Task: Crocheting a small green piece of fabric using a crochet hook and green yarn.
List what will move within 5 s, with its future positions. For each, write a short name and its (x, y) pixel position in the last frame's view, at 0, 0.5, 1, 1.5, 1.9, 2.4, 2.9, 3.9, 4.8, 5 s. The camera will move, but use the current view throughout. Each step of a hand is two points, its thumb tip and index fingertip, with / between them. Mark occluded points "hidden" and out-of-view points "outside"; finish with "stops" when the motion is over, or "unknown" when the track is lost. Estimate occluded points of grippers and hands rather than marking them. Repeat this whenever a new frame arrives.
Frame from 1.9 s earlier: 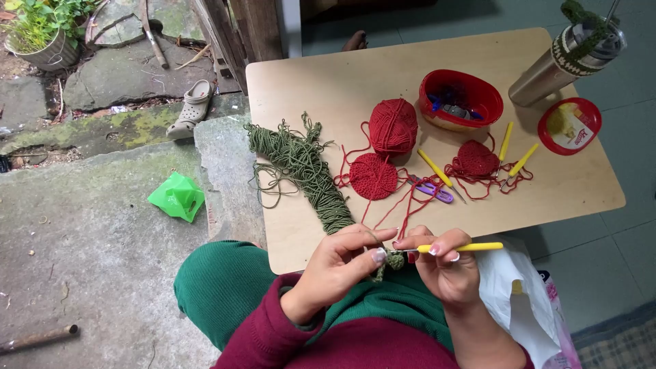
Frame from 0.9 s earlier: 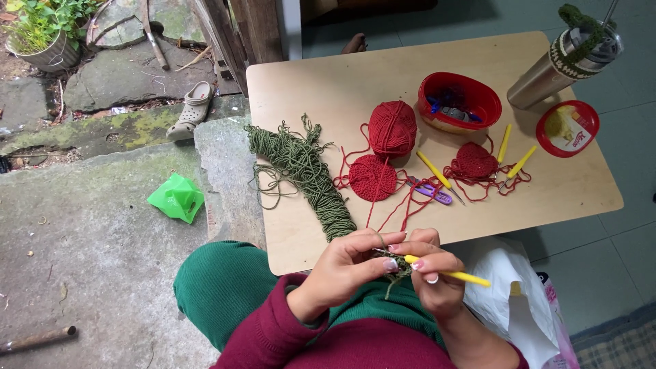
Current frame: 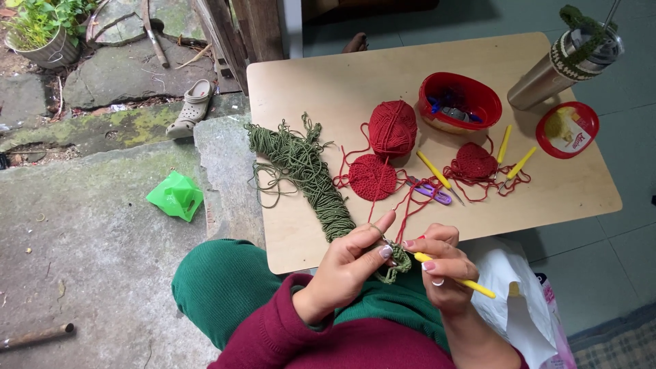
yellow crochet hook: (449, 274) (431, 274) (451, 272) (450, 252) (456, 264) (439, 240) (448, 255) (411, 284) (459, 260) (459, 251)
small green crocheted piece: (397, 261) (394, 261) (384, 262) (383, 262) (378, 263) (381, 262) (372, 265) (385, 262) (381, 274) (379, 278)
left hand: (388, 251)/(392, 214) (385, 247)/(391, 216) (377, 252)/(384, 224) (375, 251)/(386, 225) (374, 253)/(387, 237) (381, 255)/(386, 226) (381, 267)/(396, 233) (388, 251)/(390, 249) (380, 264)/(392, 257) (381, 267)/(399, 251)
right hand: (431, 272)/(429, 274) (412, 271)/(414, 273) (436, 267)/(427, 275) (443, 253)/(430, 251) (437, 263)/(430, 267) (431, 240)/(422, 237) (434, 259)/(430, 258) (398, 273)/(393, 273) (442, 262)/(436, 263) (449, 256)/(439, 254)

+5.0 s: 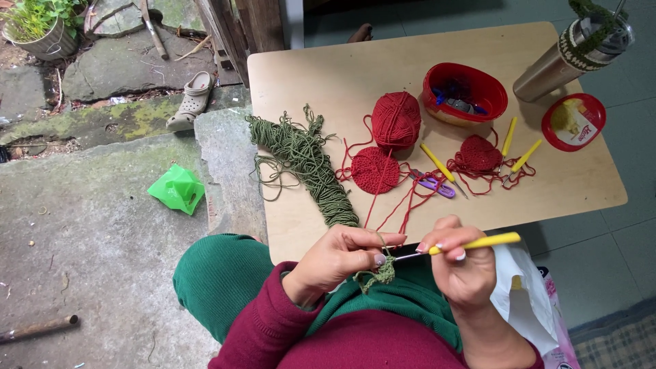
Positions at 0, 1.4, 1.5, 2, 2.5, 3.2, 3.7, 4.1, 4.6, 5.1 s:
yellow crochet hook: (463, 245) (444, 234) (448, 236) (455, 257) (441, 278) (463, 253) (462, 251) (454, 269) (441, 280) (448, 272)
small green crocheted piece: (381, 272) (395, 248) (393, 250) (389, 250) (383, 250) (402, 253) (394, 255) (388, 252) stops
left hand: (384, 260)/(402, 245) (386, 246)/(389, 233) (383, 244)/(388, 234) (374, 242)/(384, 233) (370, 242)/(379, 240) (385, 246)/(391, 242) (375, 247)/(382, 242) (373, 243)/(383, 221) (369, 242)/(378, 224) (367, 242)/(378, 218)
right hand: (453, 250)/(443, 248) (448, 235)/(433, 234) (448, 239)/(429, 239) (435, 254)/(427, 257) (420, 266)/(413, 268) (450, 253)/(441, 250) (446, 257)/(436, 258) (433, 267)/(423, 266) (418, 270)/(411, 269) (427, 271)/(420, 266)

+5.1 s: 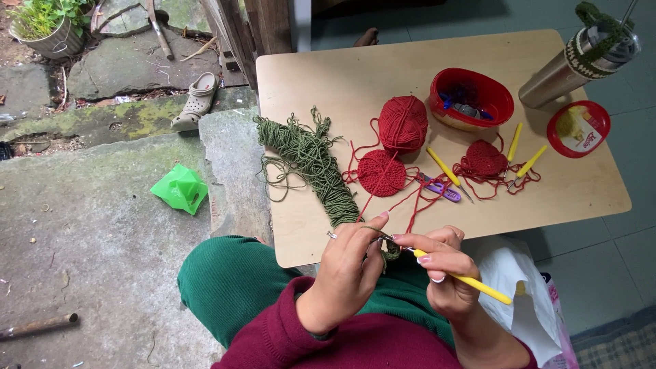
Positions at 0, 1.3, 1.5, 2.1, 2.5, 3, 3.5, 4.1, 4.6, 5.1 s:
yellow crochet hook: (455, 274) (459, 268) (455, 273) (443, 285) (429, 290) (454, 276) (448, 272) (471, 256) (457, 227) (446, 260)
small green crocheted piece: (391, 250) (388, 257) (387, 256) (387, 251) (385, 240) (406, 228) (398, 232) (396, 250) stops
left hand: (374, 243)/(385, 219) (372, 246)/(379, 232) (369, 246)/(376, 240) (371, 243)/(380, 222) (371, 236)/(382, 217) (393, 225)/(395, 206) (389, 231)/(385, 196) (388, 241)/(387, 193) (389, 246)/(384, 194) (394, 242)/(391, 195)
right hand: (434, 272)/(427, 267) (438, 270)/(431, 267) (434, 275)/(424, 268) (420, 274)/(414, 273) (413, 272)/(404, 274) (433, 268)/(430, 260) (429, 260)/(423, 255) (460, 264)/(450, 260) (464, 230)/(447, 232) (430, 263)/(420, 258)

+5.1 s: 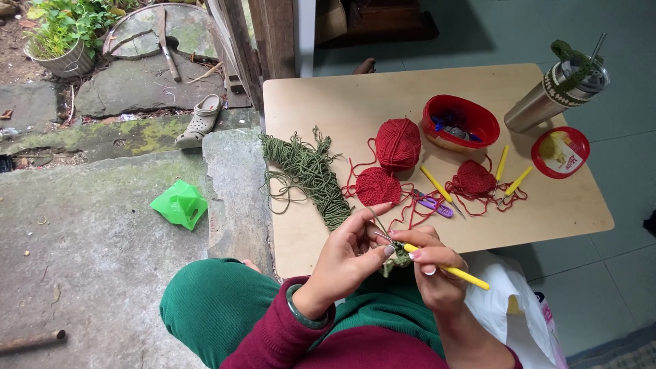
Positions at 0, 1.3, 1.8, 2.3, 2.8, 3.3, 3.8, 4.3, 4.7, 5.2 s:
yellow crochet hook: (441, 264) (455, 275) (466, 257) (463, 251) (429, 285) (461, 278) (455, 243) (445, 276) (459, 247) (469, 260)
small green crocheted piece: (397, 258) (383, 259) (385, 263) (387, 260) (399, 259) (397, 268) (395, 280) (408, 253) (412, 258) (401, 256)
left hand: (392, 248)/(389, 205) (384, 251)/(384, 206) (382, 257)/(392, 225) (386, 252)/(391, 219) (401, 253)/(401, 211) (395, 263)/(404, 219) (387, 274)/(419, 242) (402, 248)/(399, 207) (400, 251)/(405, 218) (384, 244)/(390, 243)
right hand: (426, 267)/(416, 263) (443, 272)/(438, 274) (453, 261)/(444, 259) (455, 253)/(445, 254) (415, 273)/(410, 271) (448, 277)/(445, 274) (455, 243)/(441, 248) (433, 254)/(425, 260) (468, 249)/(449, 249) (454, 264)/(445, 259)

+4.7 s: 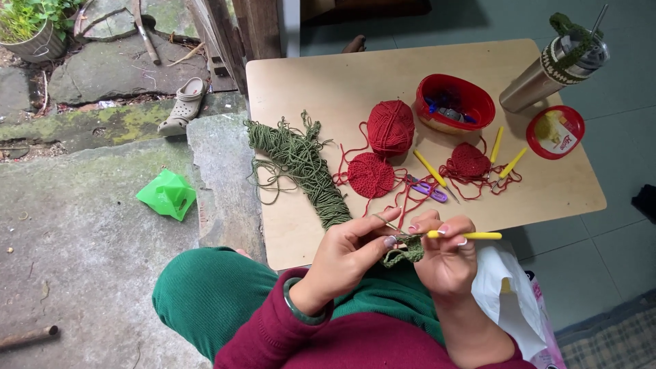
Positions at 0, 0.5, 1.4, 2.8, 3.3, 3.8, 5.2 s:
yellow crochet hook: (455, 236) (466, 251) (433, 274) (450, 261) (439, 296) (437, 291) (456, 241)
small green crocheted piece: (407, 249) (396, 248) (394, 240) (408, 258) (406, 275) (413, 266) (404, 251)
left hand: (395, 242)/(399, 208) (378, 236)/(384, 235) (379, 234)/(387, 227) (408, 254)/(411, 216) (408, 266)/(419, 221) (410, 256)/(406, 210) (398, 242)/(410, 203)
right hand: (464, 238)/(445, 238) (451, 256)/(441, 251) (415, 265)/(406, 260) (437, 264)/(431, 261) (419, 293)/(422, 291) (417, 285)/(421, 284) (450, 244)/(444, 238)

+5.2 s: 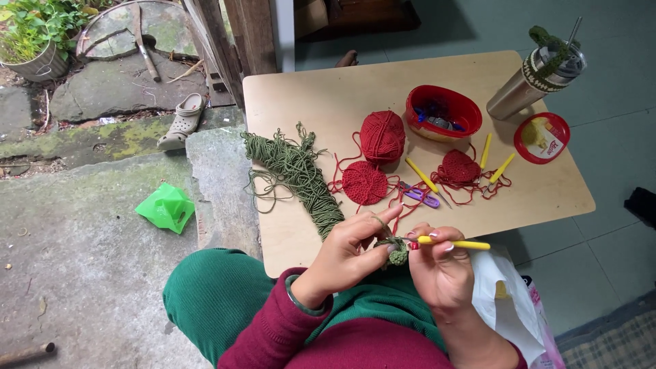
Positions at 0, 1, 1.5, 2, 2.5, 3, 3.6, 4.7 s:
yellow crochet hook: (447, 243) (424, 281) (460, 280) (464, 247) (434, 231) (402, 196) (393, 186) (393, 186)
small green crocheted piece: (397, 253) (399, 256) (387, 262) (382, 276) (397, 246) (389, 224) (384, 220) (378, 215)
left hand: (391, 245)/(400, 206) (400, 249)/(402, 221) (389, 258)/(389, 253) (382, 272)/(392, 265) (398, 236)/(398, 233) (379, 223)/(373, 226) (368, 213)/(366, 216) (363, 205)/(361, 208)
right hand: (442, 246)/(436, 240) (411, 271)/(407, 272) (451, 278)/(444, 277) (458, 251)/(445, 252) (417, 231)/(404, 228) (380, 228)/(393, 213) (402, 213)/(394, 212) (395, 221)/(416, 194)

